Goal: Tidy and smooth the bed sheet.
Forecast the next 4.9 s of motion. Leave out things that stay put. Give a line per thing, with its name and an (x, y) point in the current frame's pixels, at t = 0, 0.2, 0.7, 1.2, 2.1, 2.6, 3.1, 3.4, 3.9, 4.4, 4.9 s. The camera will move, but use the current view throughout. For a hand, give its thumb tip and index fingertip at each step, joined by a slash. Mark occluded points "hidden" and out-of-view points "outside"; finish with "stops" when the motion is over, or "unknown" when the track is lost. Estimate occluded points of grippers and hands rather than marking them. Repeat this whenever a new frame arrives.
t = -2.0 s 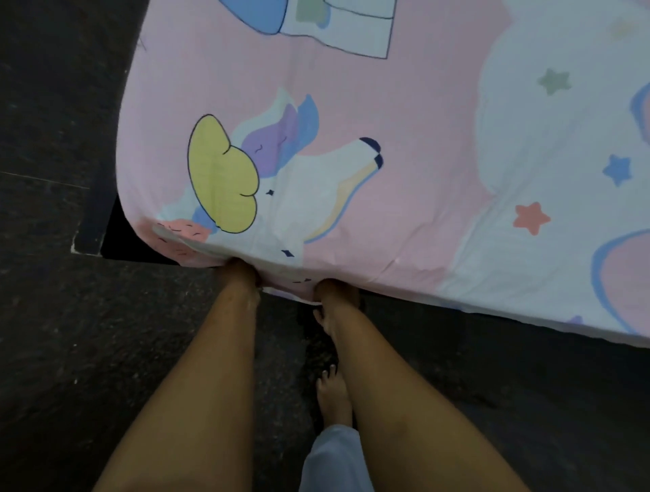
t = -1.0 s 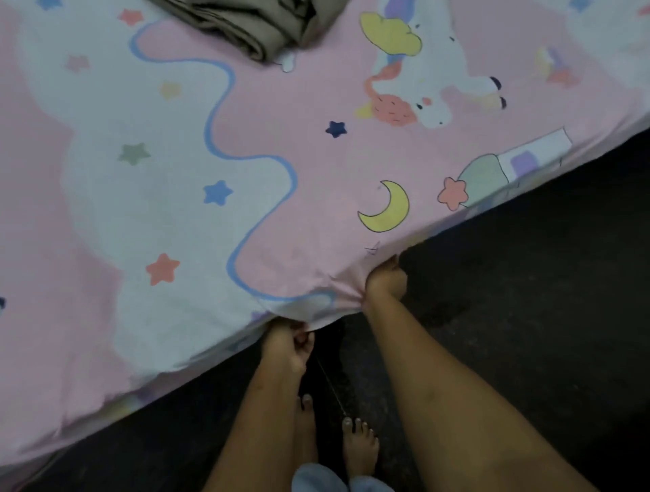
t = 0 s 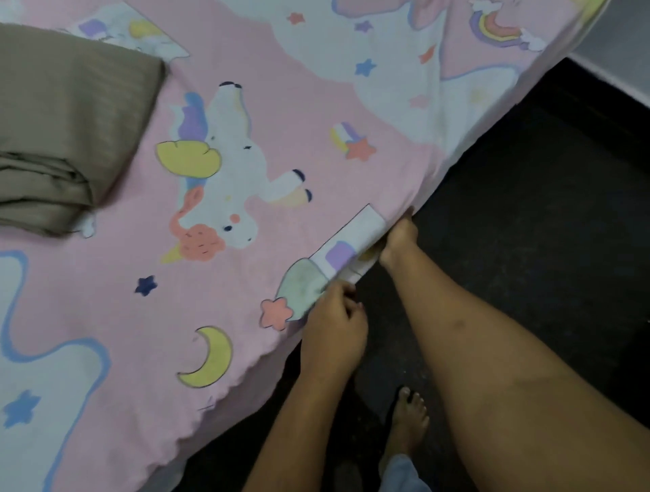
pink unicorn-print bed sheet: (234, 183) (285, 149) (325, 85) (350, 38) outside outside outside outside outside outside outside
left hand: (355, 300)/(355, 287) (384, 274)/(372, 266) (424, 227)/(417, 243) (464, 108)/(448, 84) (535, 50)/(507, 43) (561, 20)/outside (582, 4)/outside outside outside outside outside
right hand: (403, 202)/(385, 213) (420, 211)/(412, 221) (425, 257)/(419, 273) (474, 124)/(459, 136) (565, 42)/(525, 61) (582, 74)/(571, 78) outside outside (609, 23)/(596, 43) (608, 105)/(606, 119) (600, 31)/(599, 21)

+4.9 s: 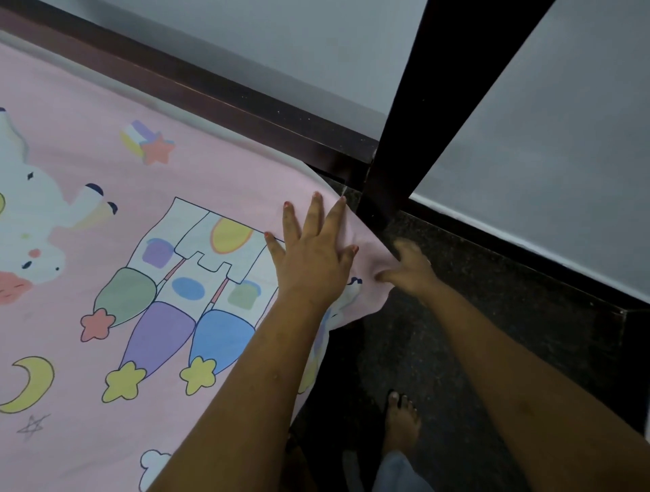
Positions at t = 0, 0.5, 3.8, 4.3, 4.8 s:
pink unicorn-print bed sheet: (142, 274) (147, 266) (147, 221) (160, 229) (161, 259)
left hand: (355, 238)/(338, 191) (349, 236)/(337, 193) (375, 208)/(333, 209) (376, 208)/(337, 204) (333, 241)/(320, 200)
right hand: (380, 274)/(383, 243) (414, 266)/(408, 279) unknown

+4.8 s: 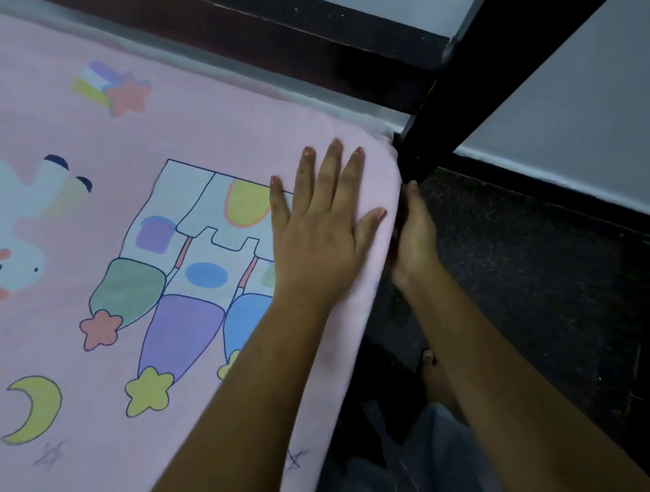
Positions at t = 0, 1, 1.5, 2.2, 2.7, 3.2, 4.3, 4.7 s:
pink unicorn-print bed sheet: (162, 243) outside outside outside outside outside outside outside
left hand: (380, 195)/(355, 143) (273, 332)/(225, 290) outside outside outside outside outside outside
right hand: (398, 186)/(375, 189) (276, 159)/(281, 100) outside outside outside outside outside outside

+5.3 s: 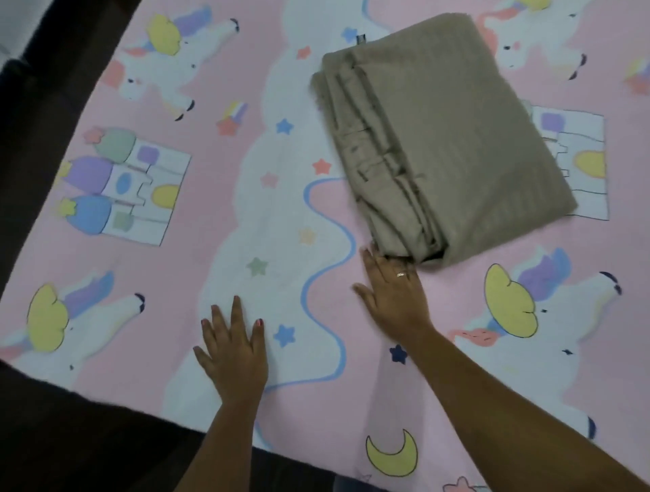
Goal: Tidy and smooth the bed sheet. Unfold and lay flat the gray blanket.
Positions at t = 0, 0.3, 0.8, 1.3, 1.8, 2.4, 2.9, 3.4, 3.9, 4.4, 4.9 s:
pink unicorn-print bed sheet: (315, 243) (307, 254) (189, 248) (137, 222) (85, 233) (204, 201) (353, 252) stops
gray blanket: (442, 142) (442, 142) (442, 142) (442, 142) (442, 142) (442, 142) (442, 142) (426, 132) (272, 209) (262, 205) (192, 194)
left hand: (259, 321)/(237, 305) (206, 378)/(175, 368) (157, 290)/(138, 272) (16, 305)/(5, 289) (40, 263)/(26, 241) (216, 198)/(217, 180) (373, 207)/(365, 202) (375, 179)/(359, 163) (123, 199)/(126, 182) (179, 224)/(200, 243) (16, 184)/(63, 203)
right hand: (357, 282)/(368, 254) (237, 399)/(227, 367) (271, 211)/(287, 181) (11, 314)/(11, 291) (74, 269)/(91, 234) (287, 205)/(299, 185) (418, 208)/(427, 190) (451, 175)/(446, 154) (203, 234)/(210, 220) (168, 253)/(177, 225) outside

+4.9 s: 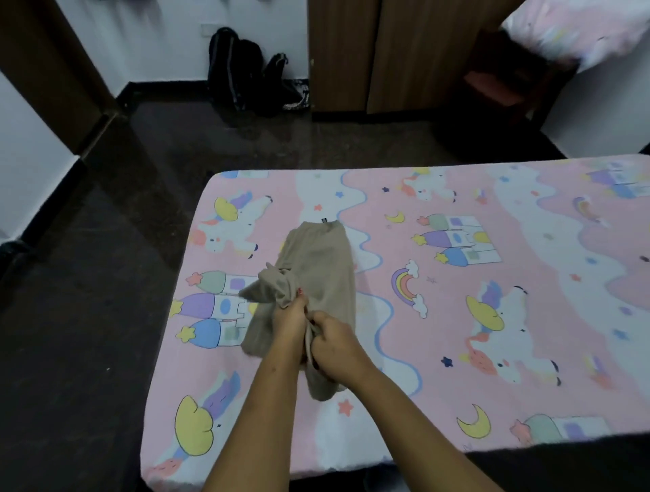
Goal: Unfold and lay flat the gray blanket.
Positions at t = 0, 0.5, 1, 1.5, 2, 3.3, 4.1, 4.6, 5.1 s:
gray blanket: (310, 294) (309, 297) (373, 285) (416, 240) (325, 342) (91, 210) (212, 118) (255, 86) (201, 30)
left hand: (304, 290)/(307, 298) (338, 208)/(349, 233) (492, 56)/(470, 113) (502, 71)/(501, 86) (273, 229)/(346, 127) outside unknown
right hand: (316, 331)/(298, 318) (352, 239)/(311, 201) (446, 214)/(438, 199) (457, 197)/(444, 200) (344, 208)/(319, 213) outside unknown

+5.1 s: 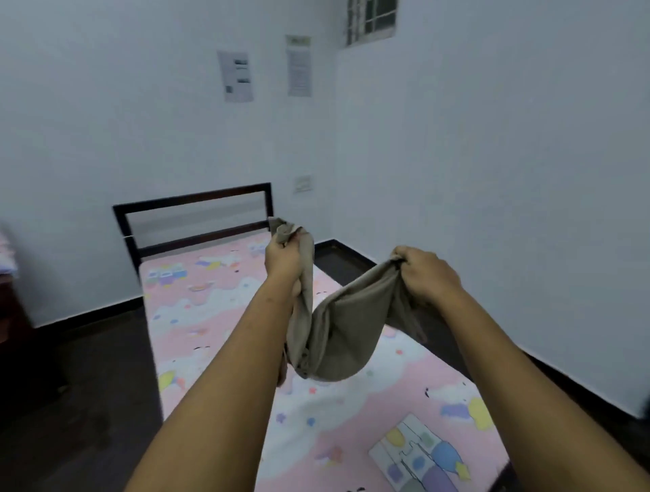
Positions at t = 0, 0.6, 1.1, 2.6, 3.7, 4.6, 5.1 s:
gray blanket: (340, 330) (392, 403) (318, 382) (121, 459) (265, 427) (367, 195) (300, 345)
left hand: (295, 234)/(296, 234) (409, 316)/(406, 290) (323, 276)/(327, 278) (135, 248)/(150, 240) (280, 339)/(280, 356) outside (293, 264)/(300, 262)
right hand: (410, 261)/(391, 262) (394, 289)/(389, 286) (357, 364)/(347, 350) (301, 412)/(310, 360) (286, 472)/(304, 481) outside (343, 338)/(353, 334)

